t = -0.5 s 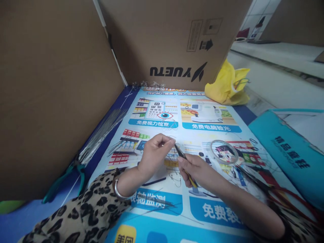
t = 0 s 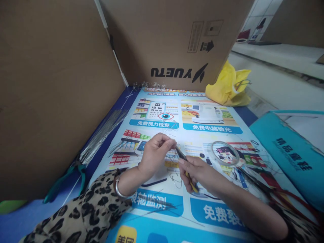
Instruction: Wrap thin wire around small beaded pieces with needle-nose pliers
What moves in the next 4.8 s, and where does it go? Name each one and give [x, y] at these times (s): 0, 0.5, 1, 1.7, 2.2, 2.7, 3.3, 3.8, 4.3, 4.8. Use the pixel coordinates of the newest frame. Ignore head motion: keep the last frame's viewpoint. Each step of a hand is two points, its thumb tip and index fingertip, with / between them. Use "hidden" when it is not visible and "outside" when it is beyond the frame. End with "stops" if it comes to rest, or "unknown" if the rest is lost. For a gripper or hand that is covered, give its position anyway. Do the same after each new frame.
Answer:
yellow-handled needle-nose pliers: [184, 159] [184, 160] [183, 161] [182, 162] [181, 162] [192, 153] [189, 154] [190, 155] [189, 156] [190, 154]
small beaded piece with thin wire: [176, 144] [175, 146] [176, 146] [174, 146] [173, 146] [170, 145] [174, 149] [176, 152] [176, 151] [176, 148]
left hand: [175, 140]/[174, 143] [175, 141]/[175, 145] [176, 142]/[173, 145] [176, 141]/[171, 142] [173, 137]/[172, 141] [171, 136]/[170, 141] [174, 140]/[172, 145] [179, 145]/[178, 144] [176, 143]/[176, 146] [176, 140]/[178, 141]
right hand: [178, 158]/[183, 173] [177, 160]/[182, 177] [176, 160]/[182, 175] [175, 163]/[181, 176] [176, 164]/[181, 180] [190, 154]/[194, 157] [192, 152]/[195, 155] [193, 153]/[195, 156] [186, 156]/[190, 158] [186, 154]/[192, 158]

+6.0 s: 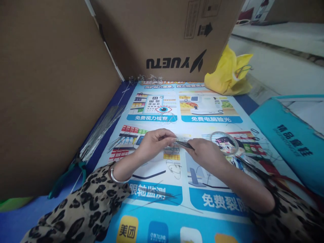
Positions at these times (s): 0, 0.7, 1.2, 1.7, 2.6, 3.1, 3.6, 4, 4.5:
left hand: [175, 138]/[176, 139] [162, 139]/[167, 142] [168, 137]/[170, 141] [173, 134]/[173, 137] stops

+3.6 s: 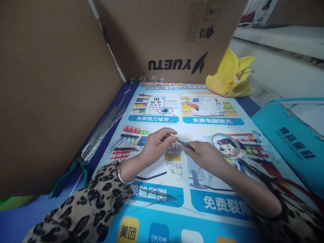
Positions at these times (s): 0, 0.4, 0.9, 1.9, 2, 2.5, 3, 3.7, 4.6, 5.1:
yellow-handled needle-nose pliers: [190, 147] [187, 149] [190, 146] [190, 144] [193, 143] [190, 142] stops
small beaded piece with thin wire: [176, 140] [174, 144] [175, 141] [176, 139] [173, 137] [165, 137] [169, 139] [172, 141] [176, 143] [177, 145]
left hand: [176, 137]/[177, 136] [175, 136]/[176, 140] [175, 138]/[177, 138] [175, 136]/[176, 137] [169, 131]/[171, 133] [163, 135]/[163, 134] [168, 136]/[166, 141] [169, 138]/[168, 141] [173, 144]/[178, 146] [175, 145]/[178, 149]
right hand: [182, 146]/[190, 154] [183, 149]/[189, 153] [184, 145]/[191, 153] [184, 144]/[189, 150] [185, 142]/[191, 148] [190, 142]/[192, 144] [190, 143]/[192, 144] [192, 143]/[193, 144] [190, 141]/[193, 143] [189, 143]/[192, 144]

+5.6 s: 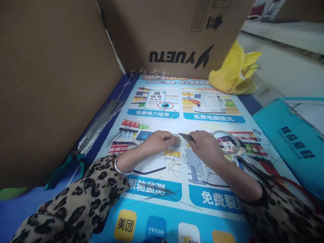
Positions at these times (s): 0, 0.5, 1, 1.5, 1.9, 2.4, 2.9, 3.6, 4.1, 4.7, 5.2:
yellow-handled needle-nose pliers: [190, 138] [191, 137] [188, 141] [188, 139] [187, 141] [186, 141] [186, 142] [185, 143] [186, 144] [187, 144] [190, 142]
right hand: [188, 139]/[191, 140] [189, 139]/[192, 140] [195, 140]/[195, 143] [197, 138]/[196, 140] [196, 139]/[195, 140] [195, 138]/[194, 140] [193, 139]/[193, 142] [194, 140]/[193, 143] [194, 142]/[193, 145] stops

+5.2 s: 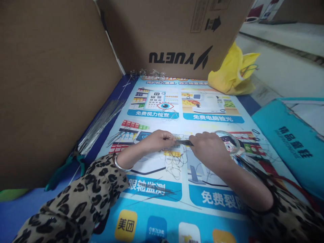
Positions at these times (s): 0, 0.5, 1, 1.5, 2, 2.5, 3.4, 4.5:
yellow-handled needle-nose pliers: [189, 142] [187, 144] [186, 147] [185, 148] [189, 143] stops
small beaded piece with thin wire: [177, 140] [177, 143] [176, 146] [176, 147] [178, 141] stops
left hand: [176, 143]/[173, 146] [175, 147]/[174, 149] [174, 153]/[174, 153] [173, 155]/[173, 154] [176, 143]/[174, 145] [175, 144]/[173, 147] [174, 146]/[174, 149] [174, 147]/[172, 149]

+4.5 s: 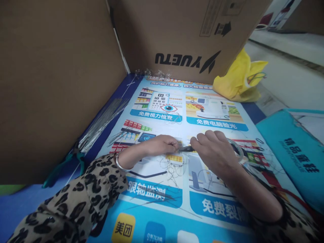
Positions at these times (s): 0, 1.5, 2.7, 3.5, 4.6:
yellow-handled needle-nose pliers: [190, 148] [201, 143] [190, 151] stops

